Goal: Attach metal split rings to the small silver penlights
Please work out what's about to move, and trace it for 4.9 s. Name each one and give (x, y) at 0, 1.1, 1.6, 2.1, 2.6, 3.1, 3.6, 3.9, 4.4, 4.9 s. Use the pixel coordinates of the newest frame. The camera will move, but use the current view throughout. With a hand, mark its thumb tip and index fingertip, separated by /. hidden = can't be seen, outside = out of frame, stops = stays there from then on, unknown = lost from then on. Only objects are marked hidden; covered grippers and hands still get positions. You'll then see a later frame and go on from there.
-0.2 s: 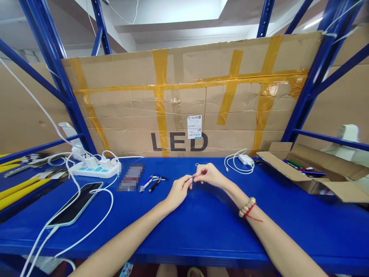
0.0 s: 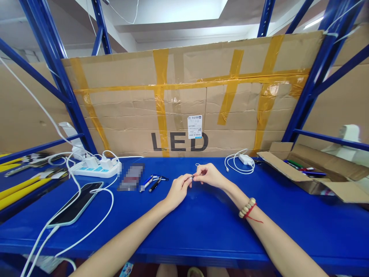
left hand: (192, 178)/(194, 185) (190, 179)/(195, 181) (190, 180)/(194, 181) (193, 179)/(197, 180) (192, 181)/(196, 180) (192, 175)/(195, 177) (192, 176)/(194, 180) (192, 177)/(195, 178) (191, 179)/(194, 182) (192, 180)/(194, 182)
right hand: (192, 181)/(197, 179) (189, 181)/(195, 181) (187, 183)/(195, 183) (192, 178)/(197, 180) (189, 182)/(198, 181) (188, 175)/(191, 173) (191, 176)/(191, 175) (192, 175)/(193, 174) (192, 179)/(195, 179) (191, 181)/(196, 180)

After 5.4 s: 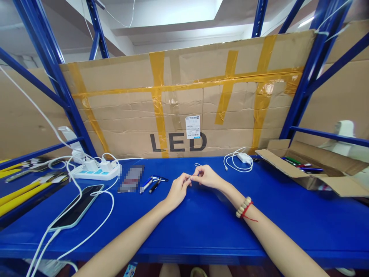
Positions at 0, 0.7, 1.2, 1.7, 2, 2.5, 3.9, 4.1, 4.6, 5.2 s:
small silver penlight: (188, 178) (188, 179) (188, 176) (184, 175) stops
dark red penlight with white loop: (198, 165) (198, 165) (198, 165) (198, 165) (198, 165) (193, 173) (191, 180) stops
left hand: (190, 179)/(192, 182) (189, 180)/(192, 181) (190, 177)/(193, 176) (188, 174)/(188, 170) (189, 178)/(188, 176) (185, 178)/(184, 177) stops
right hand: (188, 179)/(194, 180) (187, 179)/(194, 180) (191, 171)/(194, 176) (197, 175)/(199, 165) (194, 175)/(197, 166) (191, 177)/(190, 172) (191, 185)/(188, 180) (187, 182)/(188, 180) stops

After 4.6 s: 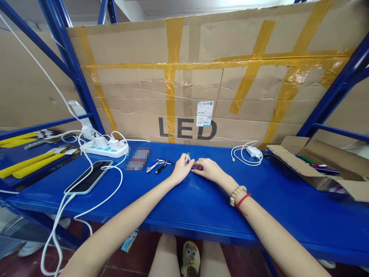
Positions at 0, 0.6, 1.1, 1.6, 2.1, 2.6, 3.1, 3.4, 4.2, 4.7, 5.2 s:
dark red penlight with white loop: (197, 166) (197, 166) (196, 165) (197, 165) (197, 166) (196, 167) (197, 166) (202, 158) (199, 159) (193, 162) (186, 163)
left hand: (193, 160)/(190, 162) (190, 165)/(190, 163) (191, 168)/(189, 163) (191, 164)/(189, 163) (191, 161)/(187, 162) (192, 162)/(188, 163) (192, 161)/(188, 163) (193, 159)/(190, 163) (193, 160)/(195, 163) (189, 162)/(192, 159) (184, 164)/(185, 162)
right hand: (193, 170)/(192, 169) (194, 168)/(195, 167) (195, 168)/(194, 166) (196, 165)/(195, 167) (193, 167)/(190, 164) (192, 170)/(195, 173) (193, 168)/(197, 173) (198, 158)/(198, 161) (196, 159)/(194, 161) (194, 164)/(191, 161) (204, 163)/(209, 159)

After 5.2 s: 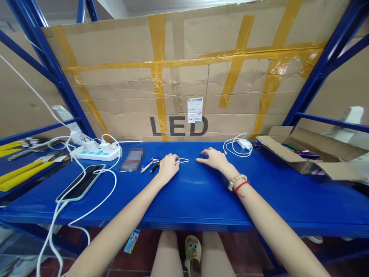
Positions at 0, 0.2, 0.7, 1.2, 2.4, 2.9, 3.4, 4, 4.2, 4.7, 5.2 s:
bunch of blue, black and silver penlights: (152, 165) (152, 165) (152, 165) (152, 165) (152, 165) (152, 165) (152, 165) (156, 163) (157, 165) (162, 162) (167, 160)
left hand: (178, 161)/(179, 159) (179, 160)/(179, 157) (176, 157)/(178, 155) (176, 157)/(177, 156) (177, 158)/(179, 156) (177, 158)/(178, 156) (176, 158)/(178, 156) (169, 157)/(154, 154) (175, 158)/(161, 156) (179, 161)/(172, 152) (155, 168)/(161, 159)
right hand: (197, 159)/(202, 154) (200, 160)/(200, 159) (212, 149)/(212, 148) (252, 136)/(253, 134) (226, 150)/(226, 150) (276, 134)/(277, 133) (284, 141)/(296, 140) (245, 143)/(241, 139) (242, 142)/(238, 139) (194, 160)/(189, 157) (183, 166)/(175, 159)

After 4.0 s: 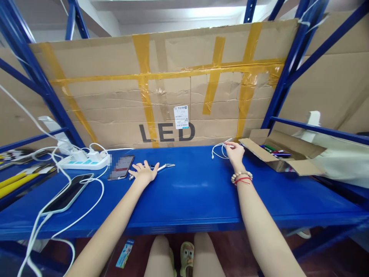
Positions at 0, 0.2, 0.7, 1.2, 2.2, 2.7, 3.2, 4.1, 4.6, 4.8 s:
bunch of blue, black and silver penlights: (144, 169) (145, 171) (149, 168) (155, 166) (162, 166) (164, 164) (163, 162) (174, 168) (178, 164) (188, 161)
left hand: (158, 163)/(144, 161) (163, 163)/(150, 162) (167, 166)/(161, 158) (144, 175)/(150, 165) (156, 174)/(163, 161) (160, 170)/(162, 158) (160, 165)/(160, 157) (171, 162)/(175, 160) (165, 160)/(168, 157) (164, 161)/(168, 157)
right hand: (227, 146)/(224, 143) (224, 146)/(221, 143) (180, 164)/(176, 162) (170, 171)/(163, 164) (170, 172)/(166, 170) (176, 166)/(176, 164) (171, 170)/(172, 170) (173, 176)/(172, 160) (177, 169)/(176, 163) (189, 164)/(188, 158)

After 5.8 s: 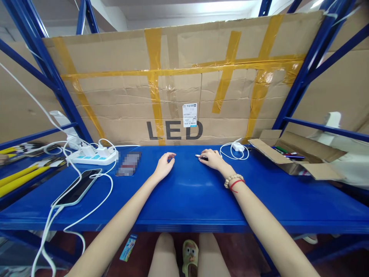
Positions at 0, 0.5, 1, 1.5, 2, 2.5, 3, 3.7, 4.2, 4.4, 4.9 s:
slim silver penlight: hidden hidden hidden hidden hidden (207, 157) (183, 162) (180, 161) (183, 162) stops
left hand: (173, 159)/(176, 156) (172, 159)/(176, 155) (173, 159)/(176, 156) (173, 160)/(176, 156) (172, 160)/(176, 156) (172, 160)/(177, 156) (179, 162)/(181, 164) (180, 162)/(182, 162) (176, 156)/(178, 155) (172, 156)/(175, 154) (172, 155)/(176, 155)
right hand: (200, 159)/(199, 159) (203, 160)/(201, 154) (200, 161)/(204, 155) (191, 161)/(194, 154) (198, 158)/(199, 156) (217, 166)/(214, 162) (184, 166)/(184, 164) (181, 161)/(180, 162) (180, 164)/(182, 167) stops

